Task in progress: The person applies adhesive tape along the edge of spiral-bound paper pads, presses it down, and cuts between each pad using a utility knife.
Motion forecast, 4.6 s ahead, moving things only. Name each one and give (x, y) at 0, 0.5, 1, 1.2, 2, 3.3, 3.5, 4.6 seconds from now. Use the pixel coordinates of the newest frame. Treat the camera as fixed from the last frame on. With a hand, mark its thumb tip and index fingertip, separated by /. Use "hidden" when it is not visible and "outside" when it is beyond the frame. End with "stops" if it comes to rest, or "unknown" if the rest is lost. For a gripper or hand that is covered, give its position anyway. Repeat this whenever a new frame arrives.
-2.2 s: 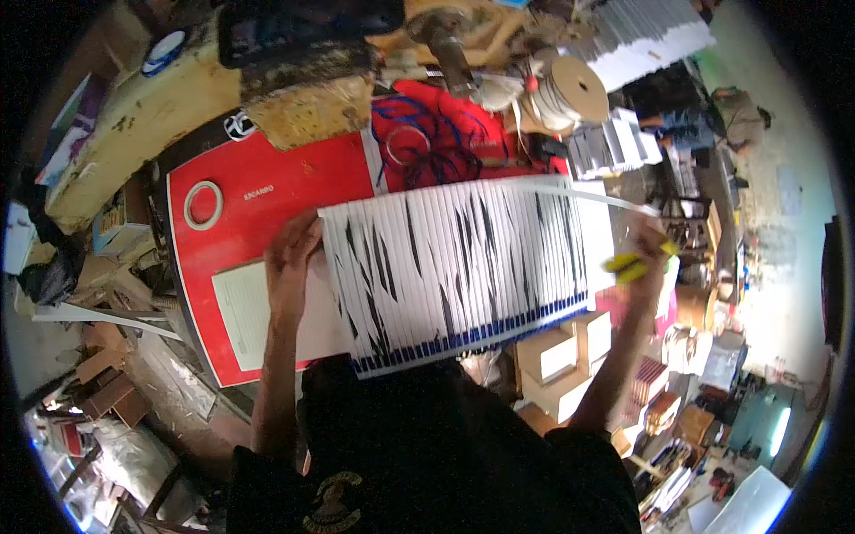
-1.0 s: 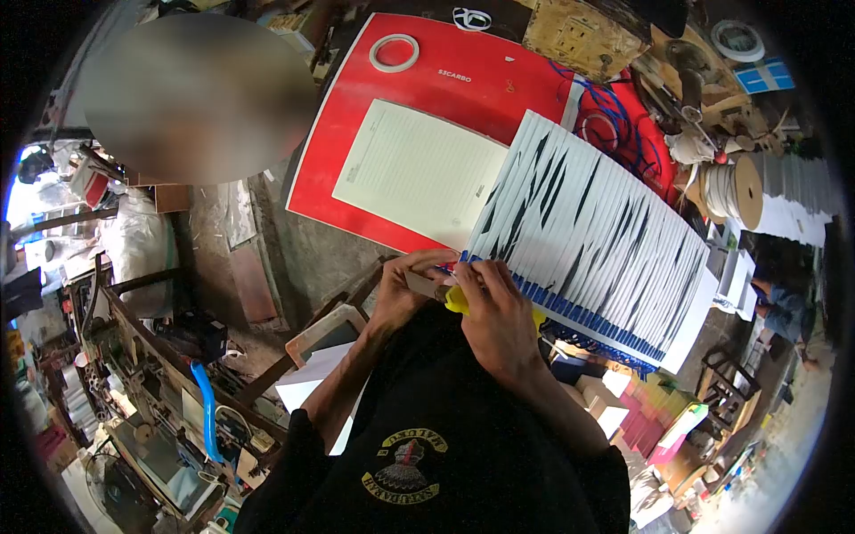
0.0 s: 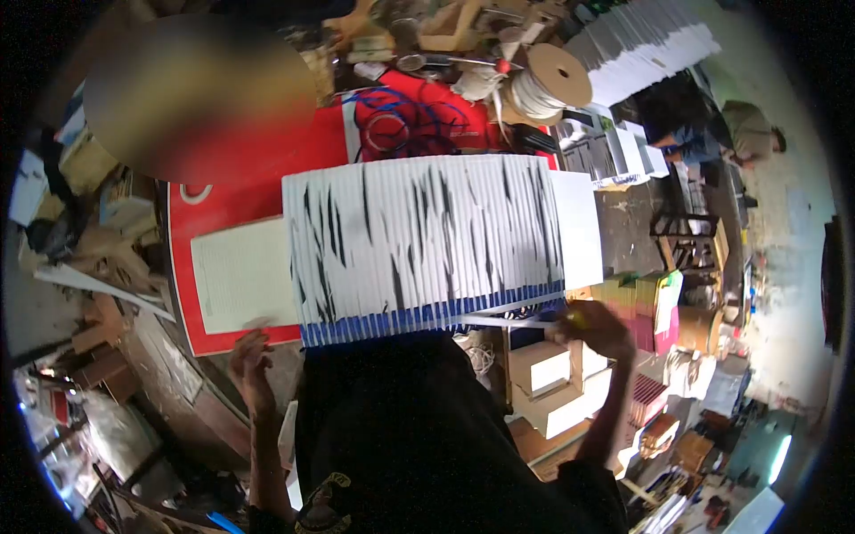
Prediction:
yellow utility knife: (577, 319) (621, 272) (572, 235) stops
cardboard spool of white tape: (550, 83) (550, 83) (550, 82) (589, 80) (192, 280) (158, 242) (180, 239) (168, 246)
white tape backing strip: (501, 322) (647, 321) hidden hidden hidden hidden hidden hidden
length of white binding tape: hidden hidden hidden hidden (360, 354) (318, 318) (336, 312) (283, 413)
left hand: (255, 348)/(261, 334) (371, 255)/(371, 240) (364, 339)/(352, 324) (332, 342)/(318, 330) (165, 397)/(168, 233) (170, 253)/(146, 253) (194, 284)/(171, 263) (213, 325)/(225, 296)
right hand: (558, 341)/(558, 330) (609, 270)/(617, 268) (588, 88)/(577, 91) (635, 104)/(623, 96) (405, 383)/(279, 221) (590, 398)/(599, 380) (578, 368)/(588, 344) (347, 438)/(334, 413)

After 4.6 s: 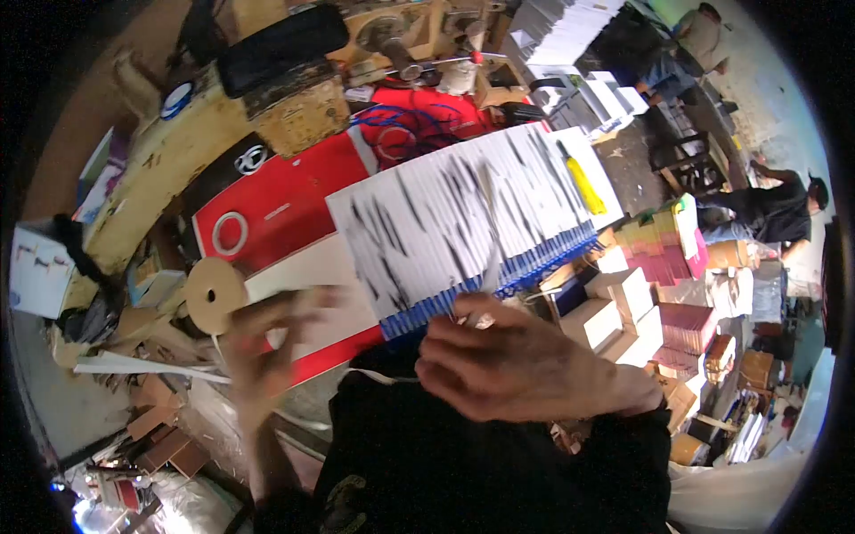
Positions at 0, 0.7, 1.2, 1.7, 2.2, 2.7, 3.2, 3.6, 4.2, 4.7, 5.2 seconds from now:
length of white binding tape: (401, 379) (425, 360) (546, 327) (578, 325) (610, 314) (606, 272) (592, 234) (588, 235) (592, 233) (588, 234) (595, 234)
left hand: (312, 319)/(315, 294) (434, 289)/(428, 280) (535, 324)/(536, 307) (565, 328)/(571, 317) (598, 299)/(596, 279) (605, 274)/(600, 254) (589, 237)/(580, 236) stops
right hand: (466, 382)/(448, 361) (468, 358)/(464, 338) (559, 347)/(571, 313) (587, 351)/(593, 316) (549, 346)/(544, 337) (620, 268)/(618, 263) (604, 232)/(599, 228) (598, 233)/(595, 230) (605, 227)/(598, 226) (598, 234)/(597, 229) (609, 228)/(600, 221)

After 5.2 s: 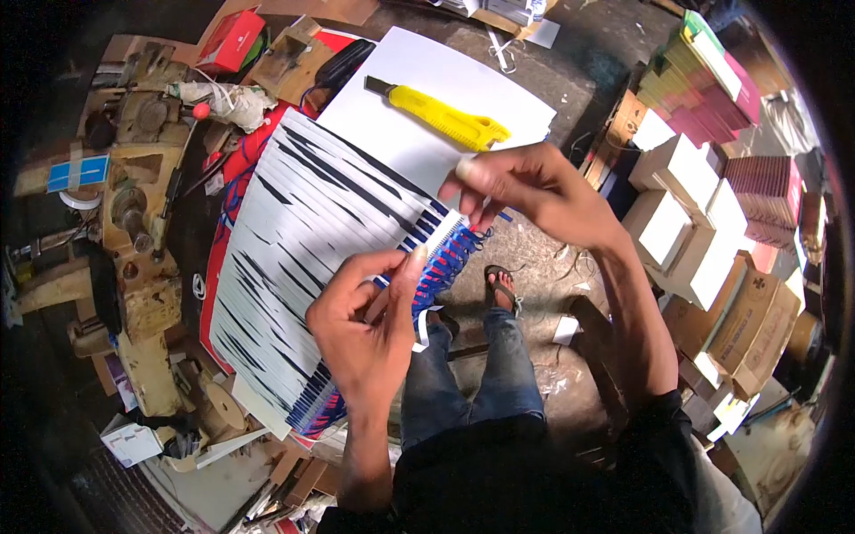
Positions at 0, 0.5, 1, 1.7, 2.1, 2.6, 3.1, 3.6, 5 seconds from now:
length of white binding tape: (438, 238) (435, 237) (434, 236) (433, 244) (427, 247) (386, 310) (381, 310) (373, 320) (344, 368)
left hand: (414, 262)/(401, 263) (419, 250)/(410, 259) (420, 249)/(409, 258) (420, 247)/(408, 258) (420, 256)/(407, 256) (349, 357)/(345, 357) (338, 354)/(338, 357) (337, 358)/(335, 361) (316, 401)/(314, 396)
right hand: (467, 202)/(450, 194) (462, 214)/(457, 214) (468, 209)/(463, 194) (489, 248)/(453, 232) (487, 243)/(451, 229) (479, 252)/(431, 253) (476, 259)/(423, 256) (453, 283)/(407, 279) (394, 350)/(356, 351)

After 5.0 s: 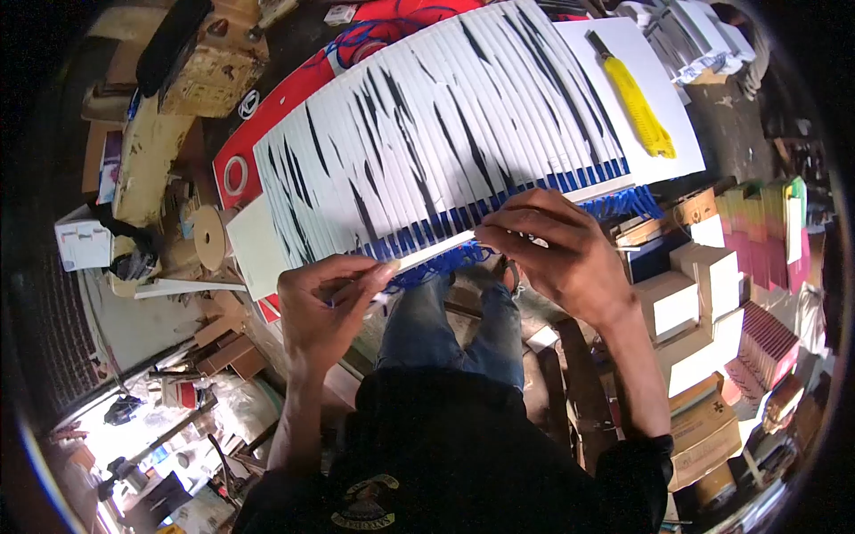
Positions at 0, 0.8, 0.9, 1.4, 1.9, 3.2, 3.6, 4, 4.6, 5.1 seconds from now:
length of white binding tape: (448, 246) (410, 252) (408, 252) (389, 261) (369, 268) (336, 282) (324, 287) (320, 289) (331, 285) (330, 286)
left hand: (381, 268)/(374, 262) (284, 296)/(279, 291) (280, 299)/(274, 294) (258, 318)/(252, 313) (230, 325)/(225, 321) (281, 296)/(269, 279) (293, 297)/(290, 290) (286, 298)/(284, 294) stops
right hand: (515, 256)/(489, 234) (488, 275)/(446, 245) (486, 272)/(443, 246) (455, 273)/(411, 258) (421, 285)/(376, 273) (370, 285)/(339, 285) (349, 291)/(323, 294) (350, 290)/(325, 293) (354, 288)/(324, 287) (356, 285)/(332, 283)

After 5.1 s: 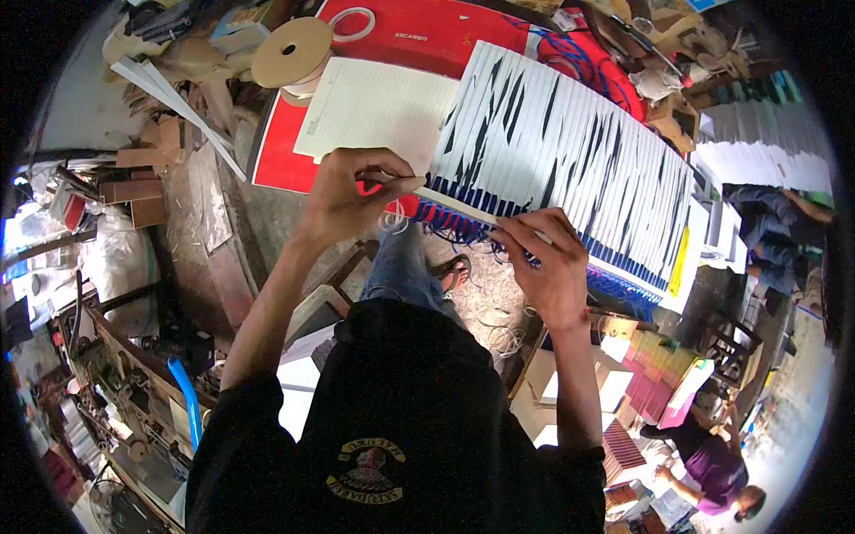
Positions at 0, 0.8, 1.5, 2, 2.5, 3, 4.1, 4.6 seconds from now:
yellow utility knife: (679, 259) (679, 259) (679, 259) (679, 259) (679, 259) (679, 242) (421, 215) (408, 242)
length of white binding tape: (489, 219) (489, 217) (473, 212) (499, 220) (556, 248) (562, 251) (555, 262) (569, 262)
left hand: (414, 185)/(411, 182) (411, 183)/(407, 178) (411, 188)/(405, 184) (413, 189)/(409, 184) (404, 189)/(402, 184) (418, 197)/(406, 192) (405, 182)/(407, 147) (371, 154)/(376, 126)
right hand: (507, 236)/(501, 221) (508, 237)/(502, 219) (492, 231)/(478, 217) (473, 224)/(466, 212) (425, 229)/(423, 205) (673, 259)/(685, 253) (401, 243)/(440, 223) (402, 248)/(436, 230)

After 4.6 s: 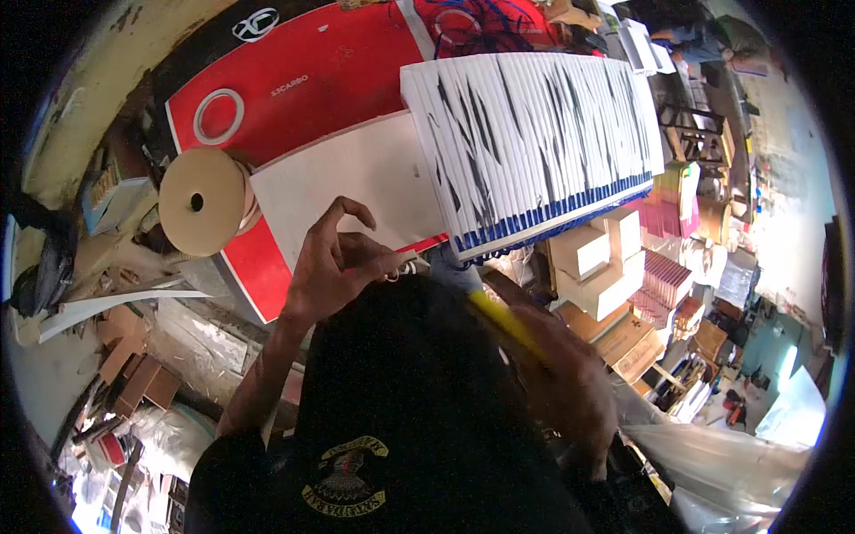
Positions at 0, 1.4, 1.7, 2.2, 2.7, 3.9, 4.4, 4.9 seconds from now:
yellow utility knife: (501, 320) (368, 209) stops
cardboard spool of white tape: (207, 202) (207, 202) (207, 202) (201, 204) (186, 270) (374, 149) (686, 119) (698, 114)
left hand: (395, 258)/(372, 226) (394, 338)/(378, 337) (234, 313)/(237, 334) (150, 499)/(143, 493) (126, 338)/(129, 338) (88, 350)/(68, 333) unknown
right hand: (511, 337)/(517, 301) (459, 280)/(453, 264) (612, 299)/(617, 292) (184, 204)/(198, 172) (90, 223)/(72, 182) (402, 248)/outside (680, 125)/(706, 94) (691, 138)/(679, 83)

